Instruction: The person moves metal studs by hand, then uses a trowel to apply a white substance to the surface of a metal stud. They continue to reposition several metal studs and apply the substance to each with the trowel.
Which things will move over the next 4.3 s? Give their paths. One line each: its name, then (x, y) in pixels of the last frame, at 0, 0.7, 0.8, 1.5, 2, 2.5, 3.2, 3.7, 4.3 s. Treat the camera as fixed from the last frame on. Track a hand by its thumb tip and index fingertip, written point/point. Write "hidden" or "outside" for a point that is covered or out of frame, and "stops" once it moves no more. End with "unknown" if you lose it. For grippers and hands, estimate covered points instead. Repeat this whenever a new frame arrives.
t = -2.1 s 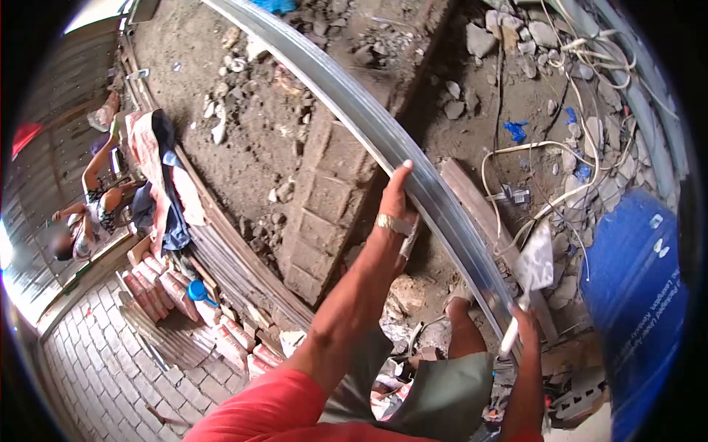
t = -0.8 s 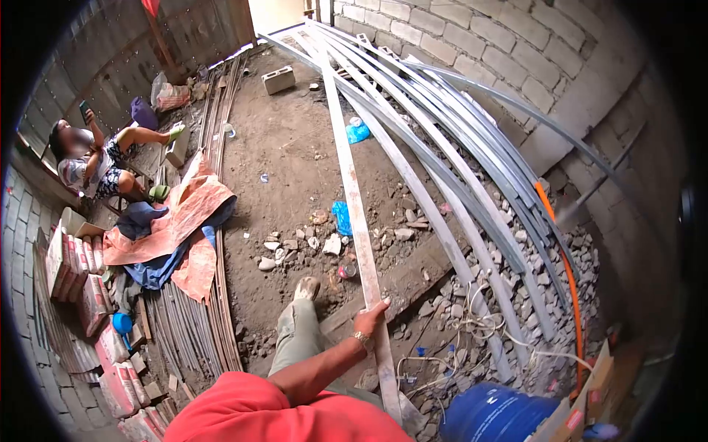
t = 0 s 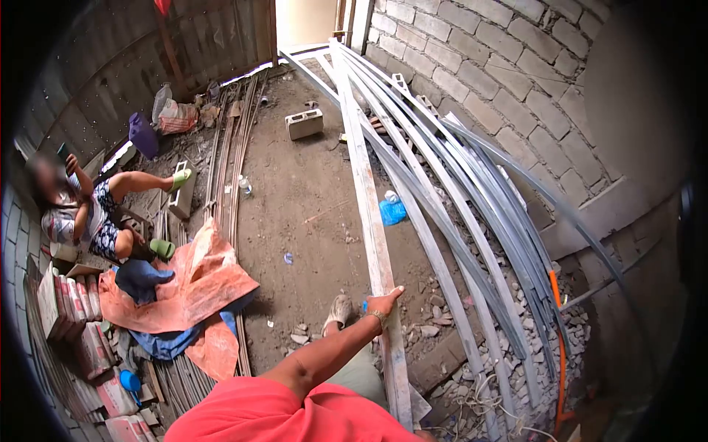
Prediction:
long silver metal stud: (375, 238) (344, 221) (341, 243) (353, 218) (343, 122) stops
pointed trowel with white handle: (418, 407) (383, 294) (380, 273) (394, 274) (375, 266) (384, 198) (362, 130) (350, 98) (307, 82)
left hand: (400, 290)/(382, 300) (355, 186)/(355, 197) (352, 179)/(348, 192) (360, 199)/(349, 203) (280, 191)/(273, 191) (215, 172)/(212, 177) (240, 119)/(236, 125) (233, 124)/(231, 129) (229, 66)/(227, 70)
right hand: (414, 417)/(414, 420) (375, 302)/(374, 308) (371, 283)/(371, 292) (376, 280)/(377, 286) (348, 276)/(364, 280) (367, 208)/(373, 220) (361, 147)/(368, 159) (341, 98)/(352, 109) (300, 81)/(301, 88)

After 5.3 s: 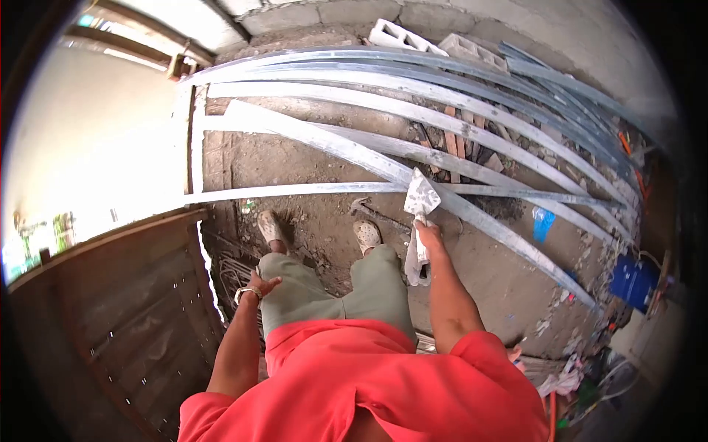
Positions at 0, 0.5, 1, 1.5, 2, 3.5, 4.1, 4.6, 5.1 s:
pointed trowel with white handle: (420, 201) (342, 172) (357, 178) (381, 201) (351, 193) (349, 153) (318, 137) (327, 138) (314, 132)
left hand: (282, 282)/(253, 273) (256, 253)/(237, 240) (256, 256)/(237, 246) (259, 259)/(241, 249) (257, 259)/(239, 249) (258, 260)/(239, 249) (253, 257)/(236, 248) (249, 258)/(232, 250) (247, 257)/(230, 250)
right hand: (415, 222)/(418, 224) (334, 197)/(339, 199) (337, 195)/(340, 198) (359, 218)/(362, 223) (336, 216)/(345, 221) (336, 179)/(343, 184) (306, 164)/(311, 170) (315, 161)/(321, 167) (304, 157)/(307, 163)

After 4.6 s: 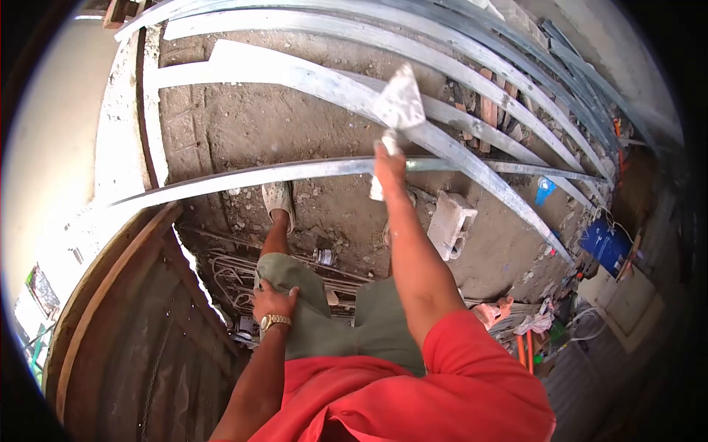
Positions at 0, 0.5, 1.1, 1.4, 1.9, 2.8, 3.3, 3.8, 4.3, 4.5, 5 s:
pointed trowel with white handle: (398, 108) (383, 99) (383, 104) (330, 77) (360, 86) (351, 96) (284, 104) (226, 101) (268, 103) (259, 101) (194, 89)
left hand: (295, 292)/(262, 282) (291, 292)/(258, 282) (285, 291)/(252, 282) (284, 291)/(252, 284) (283, 288)/(250, 281) (286, 289)/(254, 281) (289, 292)/(256, 283) (281, 292)/(248, 284) stops
right hand: (381, 143)/(383, 149) (367, 137)/(367, 144) (361, 128)/(356, 139) (316, 122)/(321, 130) (340, 127)/(344, 135) (336, 136)/(341, 144) (278, 154)/(290, 156) (222, 149)/(237, 150) (258, 141)/(264, 146) (258, 140)/(262, 145) (206, 136)/(218, 133)

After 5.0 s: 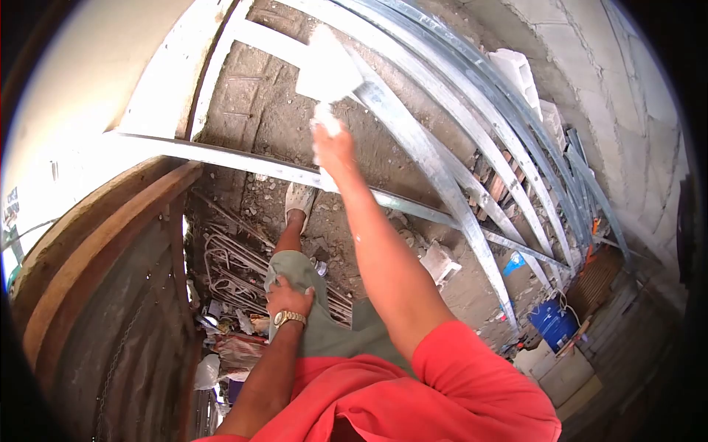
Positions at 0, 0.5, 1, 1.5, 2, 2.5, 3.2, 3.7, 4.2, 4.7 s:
pointed trowel with white handle: (326, 75) (354, 81) (397, 126) (452, 231) (456, 258) (445, 238) (462, 214) (474, 220) (472, 223) (467, 205)
left hand: (310, 291)/(277, 277) (311, 290)/(278, 276) (320, 290)/(289, 275) (346, 295)/(322, 279) (356, 295)/(334, 276) (351, 294)/(327, 278) (336, 294)/(310, 278) (331, 294)/(304, 279) stops
right hand: (319, 127)/(323, 128) (354, 118)/(353, 126) (378, 170)/(380, 171) (448, 262)/(445, 263) (449, 280)/(446, 282) (436, 269)/(437, 268) (438, 231)/(437, 234) (445, 232)/(442, 235) (442, 227)/(440, 229) (433, 211)/(430, 213)

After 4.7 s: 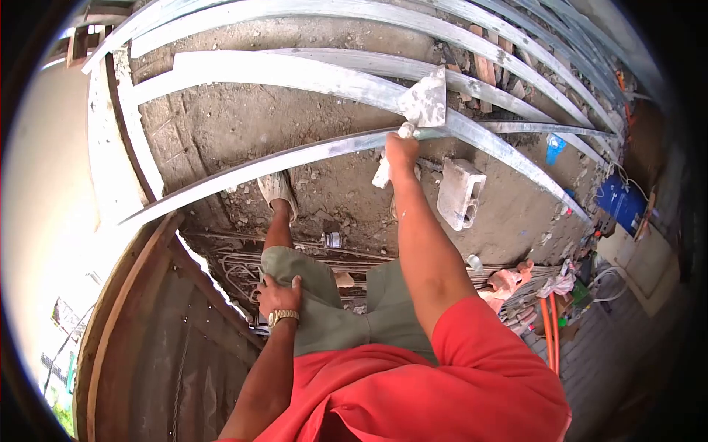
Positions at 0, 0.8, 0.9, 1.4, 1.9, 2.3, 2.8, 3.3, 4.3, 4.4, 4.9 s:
pointed trowel with white handle: (423, 105) (387, 90) (381, 90) (420, 113) (380, 99) (395, 104) (370, 92) (414, 97) (544, 202) (533, 212) (495, 297)
left hand: (298, 280)/(266, 278) (290, 280)/(257, 276) (291, 281)/(258, 277) (303, 275)/(269, 272) (325, 274)/(290, 272) (317, 273)/(282, 272) (314, 274)/(278, 274) (319, 266)/(284, 260) (412, 234)/(389, 213) (439, 232)/(420, 209) (432, 234)/(418, 213)
right hand: (382, 134)/(382, 138) (349, 130)/(354, 134) (341, 130)/(345, 133) (422, 152)/(434, 141) (418, 129)/(415, 114) (422, 131)/(419, 115) (395, 115)/(392, 100) (404, 141)/(415, 133) (538, 204)/(530, 205) (529, 215)/(519, 216) (486, 304)/(481, 304)

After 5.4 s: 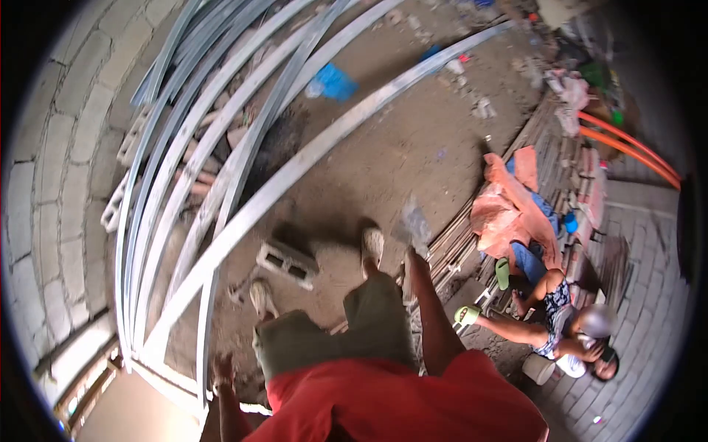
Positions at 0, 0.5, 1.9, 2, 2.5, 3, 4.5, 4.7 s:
pointed trowel with white handle: (412, 227) (436, 180) (397, 80) (405, 81) (396, 84) (376, 88) (372, 89) (385, 84)
left hand: (231, 353)/(224, 349) (307, 274)/(282, 269) (376, 221)/(349, 229) (374, 228)/(346, 233) (369, 228)/(344, 233) (371, 230)/(344, 237) (370, 221)/(345, 227) (370, 224)/(343, 229)
right hand: (412, 251)/(405, 258) (441, 200)/(435, 209) (394, 104)/(397, 105) (392, 104)/(395, 106) (380, 109)/(384, 110) (372, 113)/(374, 115) (374, 111)/(378, 111) (376, 109)/(381, 108)

